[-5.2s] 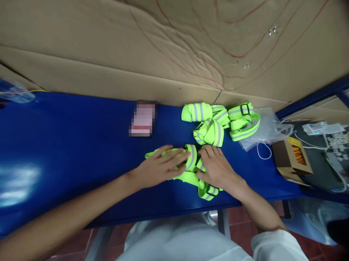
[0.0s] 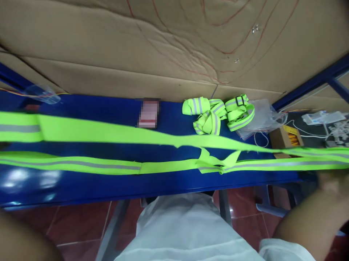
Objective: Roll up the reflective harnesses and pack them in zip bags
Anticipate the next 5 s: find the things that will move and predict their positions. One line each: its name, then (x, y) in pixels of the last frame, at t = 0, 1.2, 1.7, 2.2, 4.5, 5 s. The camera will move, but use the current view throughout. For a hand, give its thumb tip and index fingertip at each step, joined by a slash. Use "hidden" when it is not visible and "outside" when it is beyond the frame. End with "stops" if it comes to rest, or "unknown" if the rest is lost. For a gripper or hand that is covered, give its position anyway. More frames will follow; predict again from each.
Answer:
neon green reflective harness: hidden (164, 153) (167, 158) (167, 157) (183, 130) (203, 137)

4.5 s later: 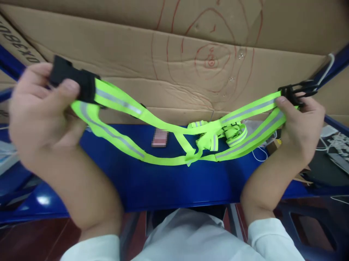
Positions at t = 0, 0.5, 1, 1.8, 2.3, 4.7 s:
neon green reflective harness: (188, 141) (201, 145) (200, 146) (202, 152) (197, 149) (183, 148)
left hand: (94, 93)/(79, 67) (198, 123)/(201, 118) (193, 127)/(197, 125) (196, 126)/(203, 121) (204, 131)/(212, 118) (192, 122)/(206, 109)
right hand: (275, 100)/(281, 99) (218, 121)/(201, 103) (215, 122)/(203, 110) (197, 139)/(193, 115) (216, 115)/(194, 108) (203, 109)/(191, 115)

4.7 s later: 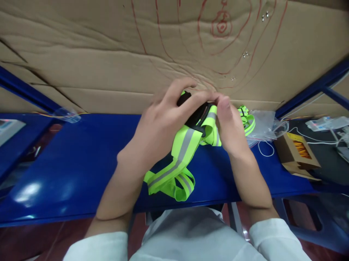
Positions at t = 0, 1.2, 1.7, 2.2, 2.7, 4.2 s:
neon green reflective harness: (183, 152) (196, 149) (195, 147) (202, 148) (204, 151) (197, 147)
left hand: (195, 116)/(216, 97) (203, 97)/(197, 108) (200, 109)/(199, 107) (195, 102)/(193, 109) (187, 80)/(187, 93) (209, 129)/(206, 118)
right hand: (213, 97)/(193, 106) (224, 85)/(205, 81) (202, 106)/(198, 94) (207, 106)/(208, 101) (208, 107)/(201, 117) (214, 114)/(224, 69)

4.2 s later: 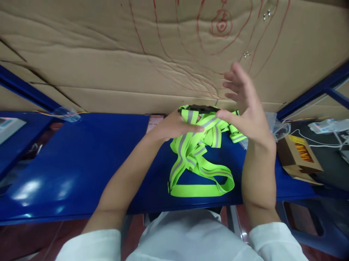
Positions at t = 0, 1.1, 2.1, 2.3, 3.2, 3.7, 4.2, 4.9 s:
neon green reflective harness: (195, 149) (196, 145) (205, 139) (201, 139) (197, 145) (202, 141) (204, 136) (201, 129)
left hand: (208, 130)/(205, 120) (209, 139)/(214, 130) (211, 150)/(220, 139) (206, 145)/(216, 140) (205, 140)/(210, 131) (205, 140)/(210, 128) (207, 146)/(212, 135) (205, 141)/(208, 128)
right hand: (212, 116)/(223, 69) (201, 126)/(191, 119) (213, 106)/(205, 103) (202, 109)/(195, 105) (190, 135)/(185, 114) (195, 127)/(192, 104) (200, 120)/(196, 107) (208, 107)/(201, 110)

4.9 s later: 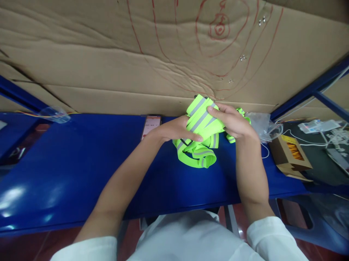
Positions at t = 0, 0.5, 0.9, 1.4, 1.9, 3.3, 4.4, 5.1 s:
neon green reflective harness: (201, 130) (203, 131) (197, 129) (194, 138) (201, 134) (213, 122) (201, 130) (202, 134)
left hand: (204, 142)/(207, 129) (208, 144)/(209, 133) (203, 138)/(204, 121) (197, 147)/(200, 136) (206, 145)/(208, 136) (200, 124)/(207, 110) (211, 130)/(207, 122) (204, 134)/(200, 137)
right hand: (208, 109)/(200, 111) (211, 109)/(206, 103) (201, 107)/(196, 103) (186, 128)/(189, 124) (200, 120)/(198, 109) unknown

